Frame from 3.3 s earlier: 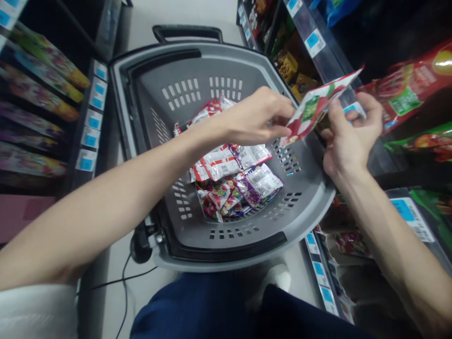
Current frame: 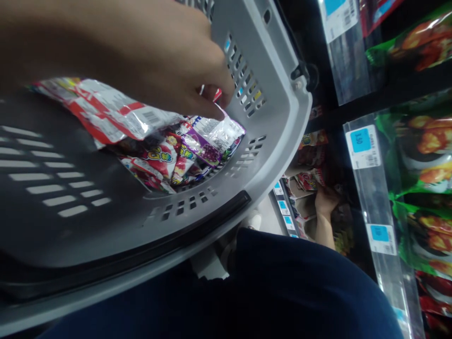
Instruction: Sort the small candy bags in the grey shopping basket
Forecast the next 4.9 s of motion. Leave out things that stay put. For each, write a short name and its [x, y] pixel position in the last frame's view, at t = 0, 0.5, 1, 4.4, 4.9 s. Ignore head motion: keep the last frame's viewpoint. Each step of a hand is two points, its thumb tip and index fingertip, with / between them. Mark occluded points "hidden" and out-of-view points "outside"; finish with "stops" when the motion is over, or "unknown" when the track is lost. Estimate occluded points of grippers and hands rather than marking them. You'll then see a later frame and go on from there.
purple grape QQ candy bag: [214, 137] [214, 137] [214, 137] [222, 119] [245, 105]
right hand: [318, 186]/[316, 189] [303, 186]/[303, 184] [289, 184]/[294, 179] unknown

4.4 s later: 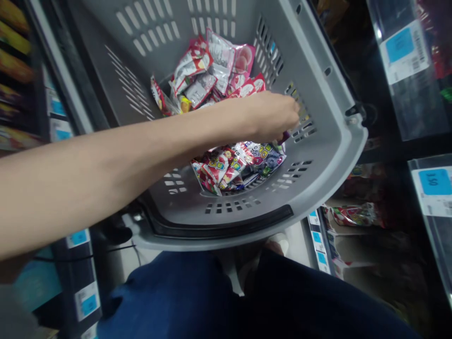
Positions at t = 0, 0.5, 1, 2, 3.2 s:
purple grape QQ candy bag: [272, 143] [296, 135] [292, 143] [270, 104] [272, 105]
left hand: [278, 129]/[279, 135] [320, 105]/[326, 113] [349, 106]/[311, 112] outside/[304, 49] [345, 20]/[298, 56]

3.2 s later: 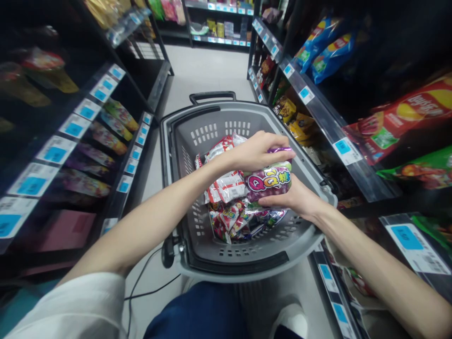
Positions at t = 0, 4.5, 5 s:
purple grape QQ candy bag: [270, 177] [341, 204] [318, 258]
right hand: [257, 201]/[255, 179] [347, 217]/[347, 218] [319, 264]/[315, 259]

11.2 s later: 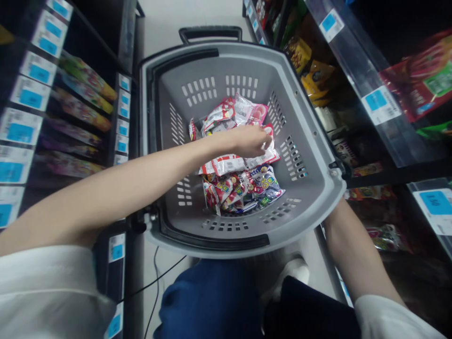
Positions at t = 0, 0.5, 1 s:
left hand: [258, 154]/[262, 154] [226, 178]/[229, 173] [241, 148]/[241, 146]

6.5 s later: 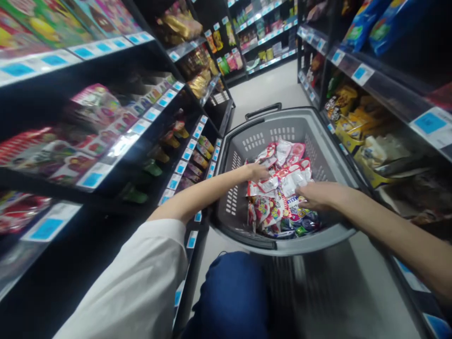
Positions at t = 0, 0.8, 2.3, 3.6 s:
red and white strawberry candy bag: [295, 178] [292, 174] [279, 148] [273, 152]
left hand: [256, 182]/[263, 183] [281, 185]/[287, 179] unknown
right hand: [301, 204]/[301, 199] [298, 203]/[299, 197] [287, 169]/[299, 149] [283, 181]/[291, 183]

